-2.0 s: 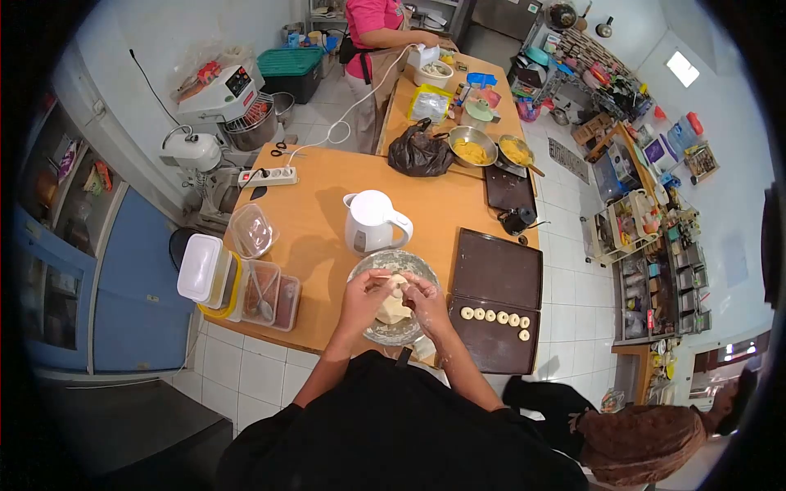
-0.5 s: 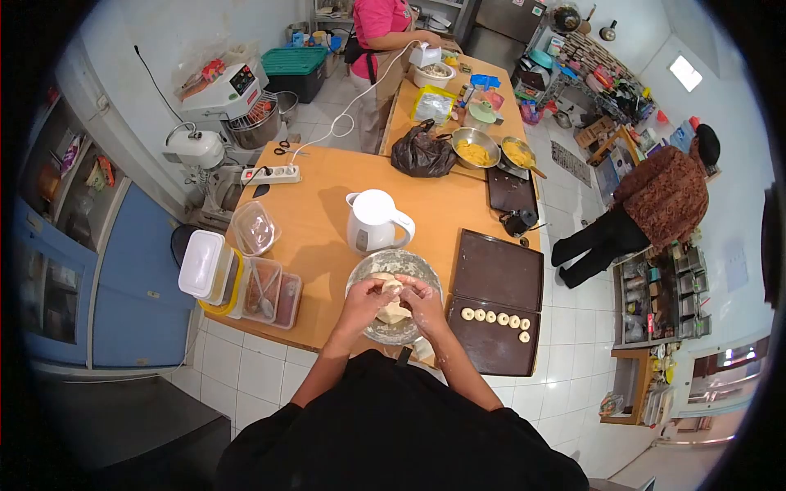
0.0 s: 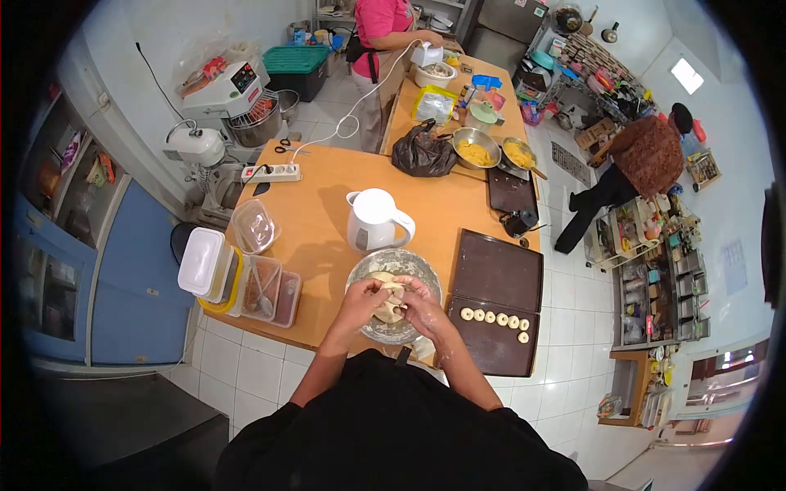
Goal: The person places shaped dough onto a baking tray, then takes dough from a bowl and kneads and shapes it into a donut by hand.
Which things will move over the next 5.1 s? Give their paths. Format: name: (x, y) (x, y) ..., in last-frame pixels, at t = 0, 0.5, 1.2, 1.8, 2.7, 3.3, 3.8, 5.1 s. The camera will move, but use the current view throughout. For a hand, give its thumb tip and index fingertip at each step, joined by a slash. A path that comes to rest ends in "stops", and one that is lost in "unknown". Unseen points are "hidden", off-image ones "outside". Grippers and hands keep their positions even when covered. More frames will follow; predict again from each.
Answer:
left hand: (387, 290)/(389, 287) (378, 274)/(389, 278) (380, 274)/(392, 276) (394, 292)/(394, 282) (381, 277)/(385, 270) (393, 285)/(394, 281) (388, 284)/(391, 282) (381, 275)/(394, 278)

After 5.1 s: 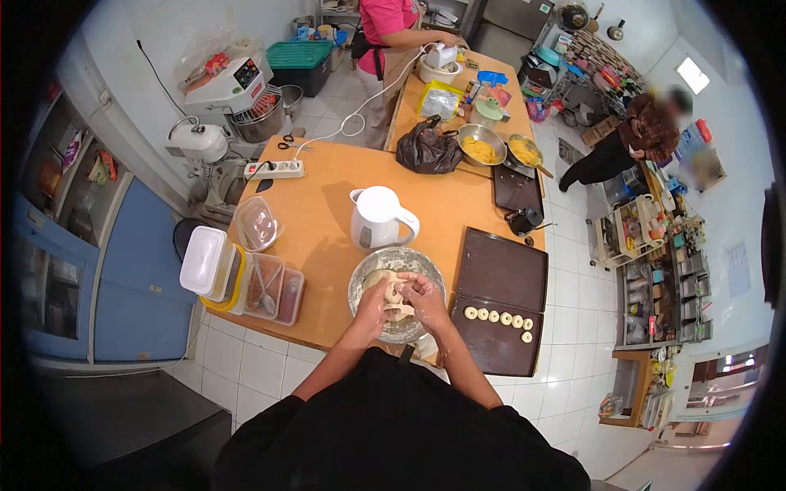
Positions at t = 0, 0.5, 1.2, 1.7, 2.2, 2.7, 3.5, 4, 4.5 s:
ring-shaped dough piece: (394, 288) (396, 287) (395, 283) (400, 284) (396, 285) (393, 289) (406, 290) (412, 290) (427, 291)
left hand: (384, 274)/(398, 277) (381, 273)/(395, 276) (379, 273)/(394, 274) (396, 285)/(396, 282) (388, 278)/(396, 276) (385, 276)/(396, 278) (399, 287)/(400, 283) (406, 287)/(407, 284) (417, 285)/(419, 283)
right hand: (399, 283)/(396, 274) (400, 283)/(399, 280) (400, 288)/(398, 282) (404, 285)/(408, 274) (402, 284)/(399, 269) (399, 287)/(394, 271) (408, 288)/(407, 275) (412, 291)/(415, 278) (434, 290)/(432, 280)

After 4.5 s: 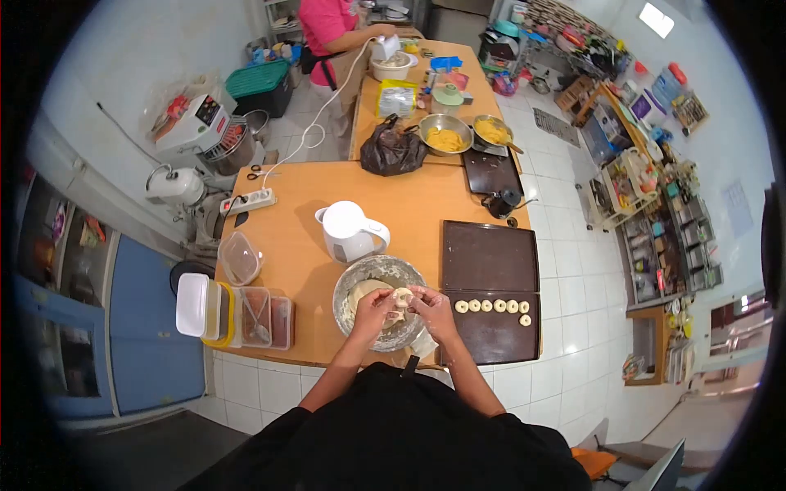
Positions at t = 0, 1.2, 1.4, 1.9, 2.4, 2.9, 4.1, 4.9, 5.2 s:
ring-shaped dough piece: (403, 297) (498, 308) (506, 314) (510, 324) stops
left hand: (392, 293)/(395, 290) (495, 302)/(496, 301) (504, 308)/(504, 307) (509, 319)/(507, 320) (507, 318)/(505, 317) (508, 319)/(505, 319) (394, 289)/(401, 294) (382, 324)/(381, 296) (379, 311)/(387, 291)
right hand: (409, 296)/(406, 285) (507, 309)/(507, 306) (512, 315)/(514, 313) (517, 324)/(518, 324) (519, 322)/(519, 324) (518, 321)/(518, 321) (434, 290)/(431, 295) (385, 317)/(393, 303) (395, 316)/(398, 313)

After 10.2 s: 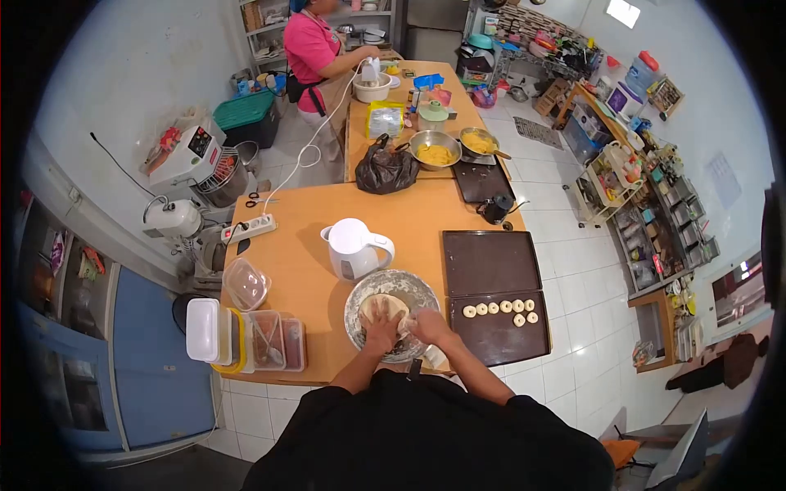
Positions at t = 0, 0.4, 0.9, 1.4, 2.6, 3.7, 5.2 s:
small dough ball: hidden hidden hidden hidden (403, 326) (402, 329) (390, 315)
left hand: (402, 331)/(402, 310) (401, 333)/(403, 310) (401, 331)/(406, 311) (400, 333)/(405, 312) (402, 332)/(404, 312) (400, 331)/(402, 312) (379, 297)/(395, 300)
right hand: (409, 323)/(414, 320) (406, 330)/(413, 325) (406, 330)/(409, 328) (409, 332)/(411, 329) (407, 320)/(403, 313) (400, 315)/(399, 318) (394, 310)/(393, 315)

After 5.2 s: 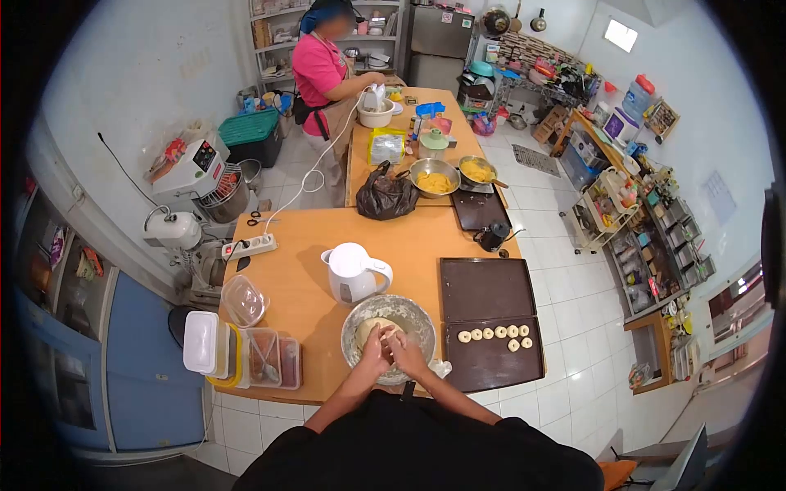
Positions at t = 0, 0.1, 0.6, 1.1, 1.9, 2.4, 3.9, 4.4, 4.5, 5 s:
left hand: (376, 320)/(392, 324) (373, 319)/(392, 322) (369, 322)/(386, 319) (392, 326)/(401, 326) (366, 321)/(394, 303) (383, 325)/(413, 307) (374, 327)/(402, 311) (380, 327)/(398, 308) (367, 324)/(384, 307) (373, 318)/(403, 304)
right hand: (391, 333)/(389, 338) (388, 335)/(391, 334) (380, 348)/(379, 338) (401, 326)/(399, 315) (385, 339)/(400, 304) (388, 334)/(401, 300) (389, 334)/(391, 311) unknown

